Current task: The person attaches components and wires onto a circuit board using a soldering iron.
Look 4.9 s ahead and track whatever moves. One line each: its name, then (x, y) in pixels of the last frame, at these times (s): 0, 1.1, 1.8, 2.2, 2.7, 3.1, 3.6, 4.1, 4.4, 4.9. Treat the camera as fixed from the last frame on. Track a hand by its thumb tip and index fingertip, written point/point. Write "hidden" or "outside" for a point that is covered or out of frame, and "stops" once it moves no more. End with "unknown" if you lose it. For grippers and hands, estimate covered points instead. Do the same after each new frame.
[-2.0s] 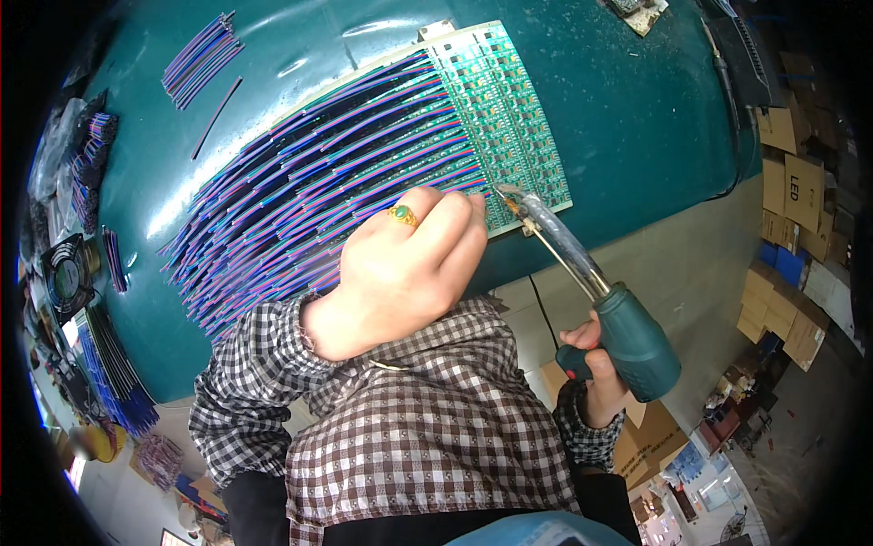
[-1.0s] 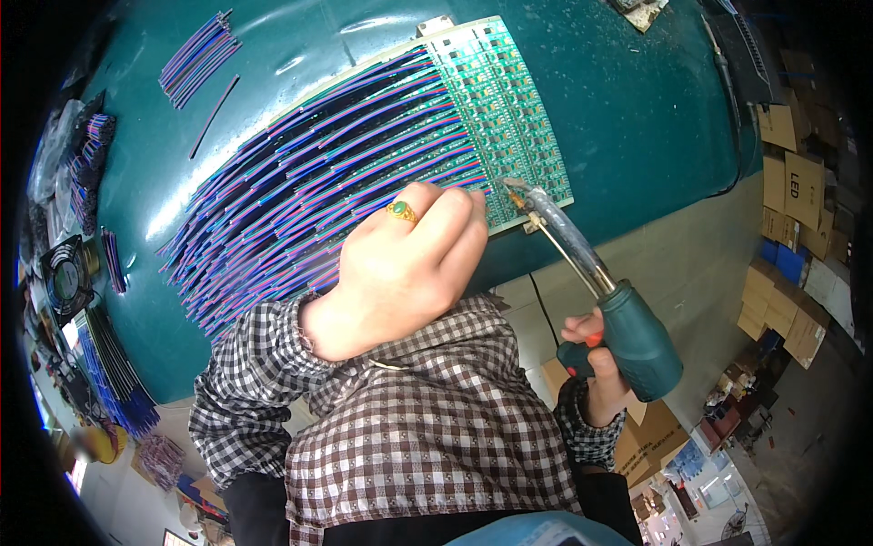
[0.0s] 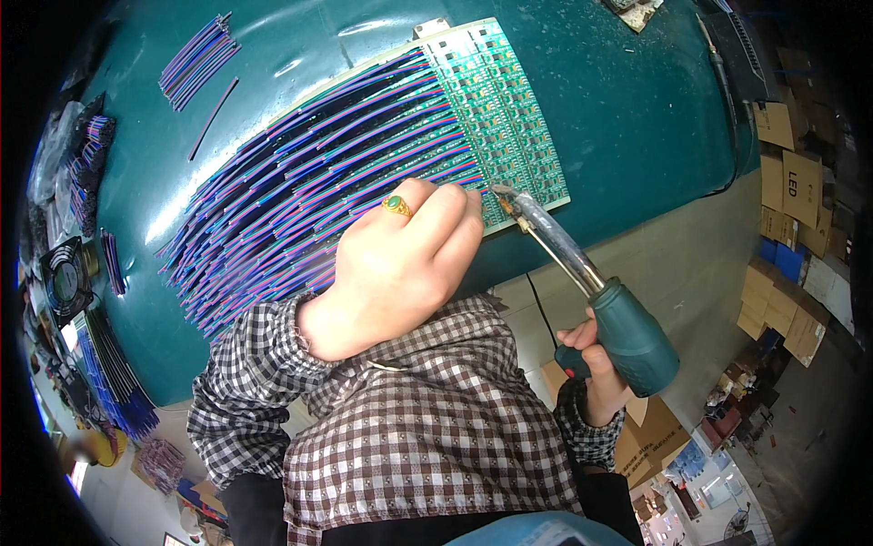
green soldering gun: (618, 318) (769, 222) (666, 310) (634, 321) (626, 322) stops
right hand: (580, 352)/(591, 301) (733, 177)/(727, 150) (654, 345)/(639, 289) (607, 359)/(602, 309) (594, 359)/(588, 338) (590, 355)/(587, 335) (588, 354)/(587, 332) (595, 355)/(590, 326) (593, 362)/(588, 331) (590, 360)/(586, 342)

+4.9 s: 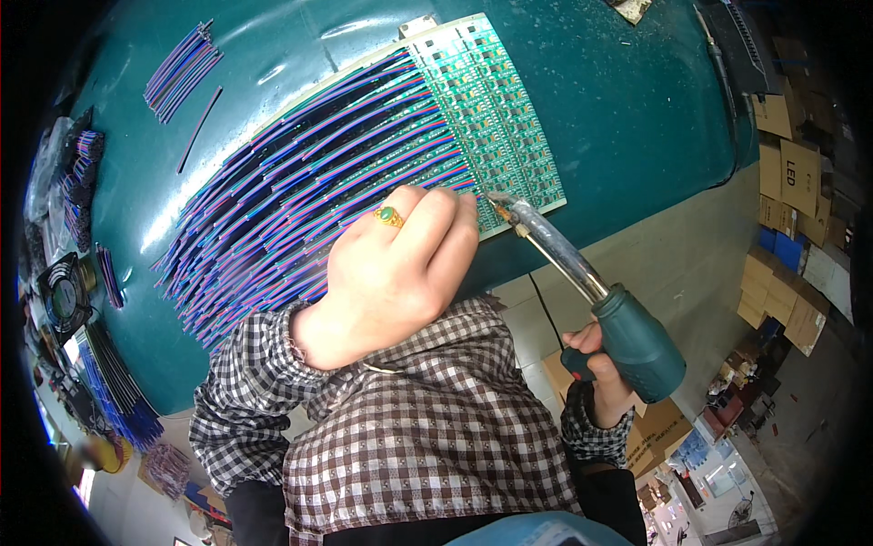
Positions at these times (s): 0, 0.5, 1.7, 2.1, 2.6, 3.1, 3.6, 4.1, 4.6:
green soldering gun: (622, 322) (621, 322) (622, 319) (629, 322) (625, 324) (623, 325) (620, 324) (632, 324) (677, 271)
left hand: (442, 228)/(464, 199) (442, 228)/(464, 199) (442, 229)/(465, 200) (442, 229)/(464, 199) (447, 232)/(464, 198) (449, 235)/(466, 201) (449, 233)/(465, 203) (448, 235)/(468, 203) (357, 303)/(385, 259)
right hand: (588, 359)/(584, 340) (587, 362)/(587, 327) (587, 358)/(589, 317) (594, 362)/(600, 309) (590, 363)/(590, 321) (586, 366)/(592, 315) (584, 365)/(584, 327) (603, 363)/(603, 308) (674, 304)/(645, 255)

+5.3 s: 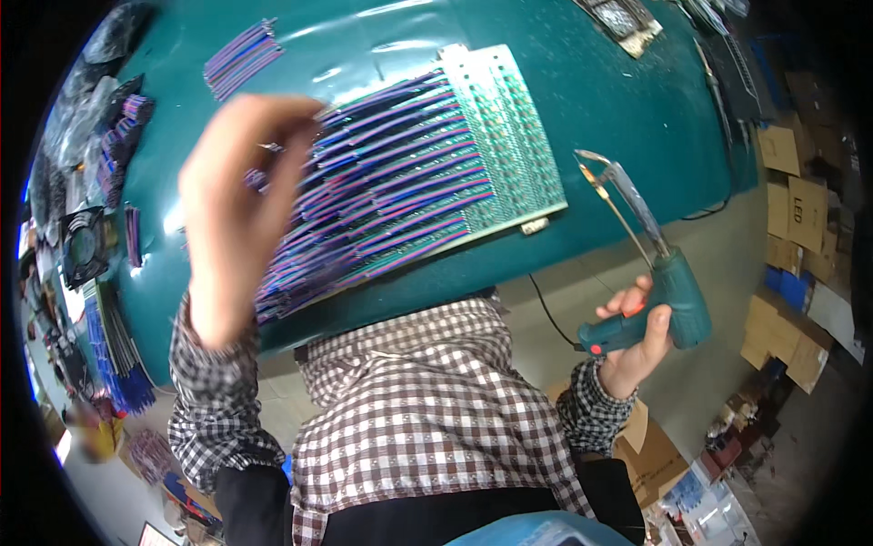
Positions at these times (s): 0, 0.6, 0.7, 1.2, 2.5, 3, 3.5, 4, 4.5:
green soldering gun: (668, 287) (661, 308) (659, 310) (631, 323) (628, 319) (623, 319) (629, 319) (624, 320) (621, 319)
left hand: (303, 136)/(320, 117) (469, 234)/(485, 203) (471, 231)/(487, 202) (471, 236)/(488, 207) stops
right hand: (664, 307)/(642, 274) (652, 333)/(633, 293) (643, 339)/(631, 296) (606, 355)/(606, 310) (599, 347)/(603, 305) (592, 349)/(598, 307) (599, 352)/(605, 306) (593, 351)/(600, 307) (588, 352)/(596, 307)

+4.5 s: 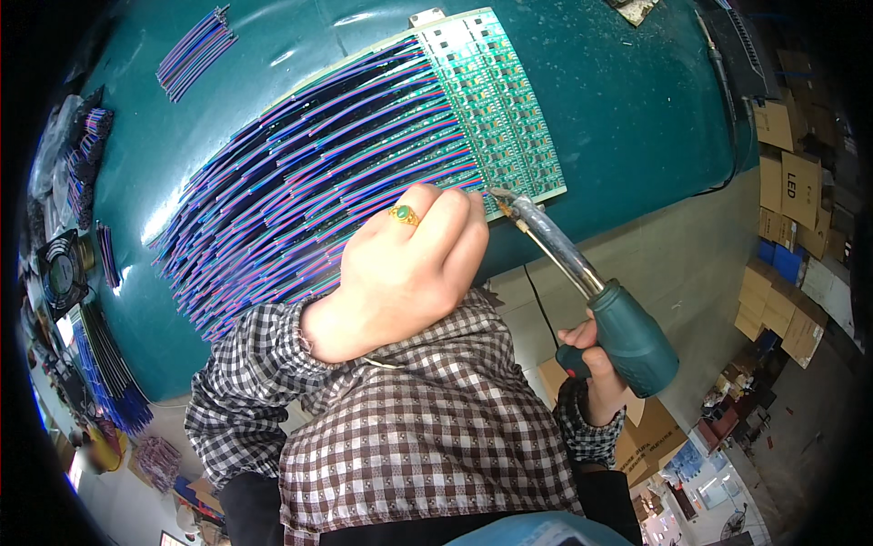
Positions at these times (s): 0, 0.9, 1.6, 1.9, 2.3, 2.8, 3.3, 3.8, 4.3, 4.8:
green soldering gun: (617, 318) (619, 322) (617, 321) (624, 323) (619, 325) (619, 324) (617, 324) (624, 326) (677, 262) (683, 258)
left hand: (457, 236)/(471, 203) (452, 228)/(473, 199) (451, 235)/(474, 201) (449, 234)/(473, 201) (451, 229)/(473, 199) (450, 224)/(472, 200) (450, 232)/(473, 202) (452, 230)/(476, 202) (437, 281)/(466, 239) (228, 114)/(226, 101)
right hand: (582, 355)/(590, 302) (587, 358)/(592, 307) (583, 355)/(589, 308) (590, 359)/(597, 307) (587, 359)/(594, 309) (585, 359)/(592, 307) (584, 360)/(589, 309) (596, 362)/(597, 309) (684, 296)/(639, 250) (686, 270)/(654, 240)

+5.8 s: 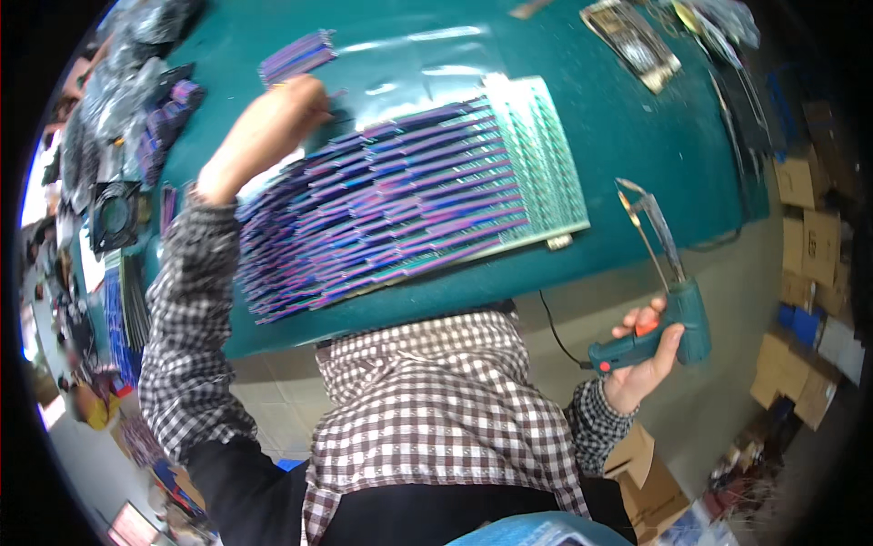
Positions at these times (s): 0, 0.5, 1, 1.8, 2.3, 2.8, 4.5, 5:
green soldering gun: (681, 311) (677, 330) (669, 341) (631, 347) stops
left hand: (325, 110)/(321, 100) (497, 250)/(517, 232) (504, 258)/(523, 231) (512, 250)/(521, 240) (520, 248)/(527, 241) unknown
right hand: (681, 328)/(657, 301) (675, 352)/(651, 320) (659, 369)/(640, 331) (603, 372)/(611, 335) stops

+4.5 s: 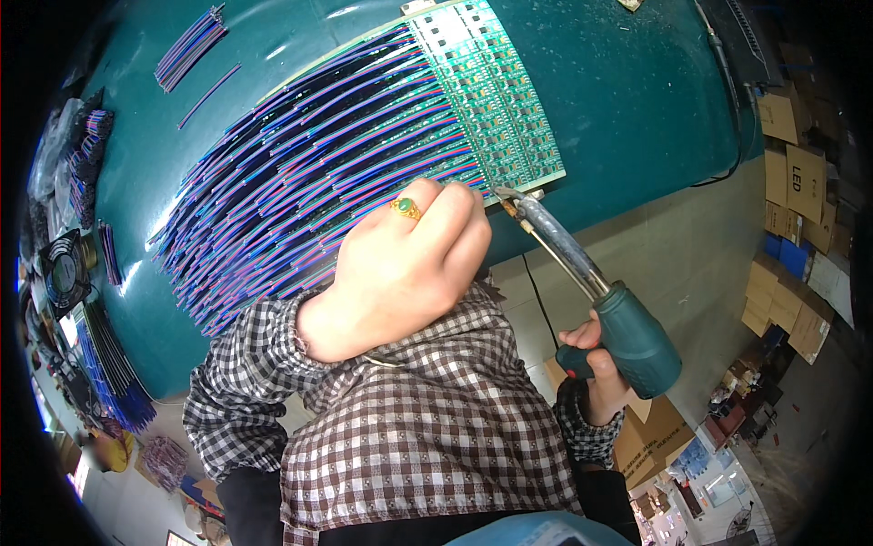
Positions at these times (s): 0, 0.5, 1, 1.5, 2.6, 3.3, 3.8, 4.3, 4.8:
green soldering gun: (621, 321) (622, 319) (623, 323) (620, 323) (625, 322) (622, 326) (616, 324) (614, 323) (658, 286)
right hand: (589, 358)/(595, 303) (588, 353)/(595, 303) (597, 355)/(596, 304) (588, 358)/(594, 305) (593, 358)/(596, 307) (594, 361)/(597, 308) (586, 359)/(591, 308) (582, 358)/(590, 308) (653, 312)/(623, 271)

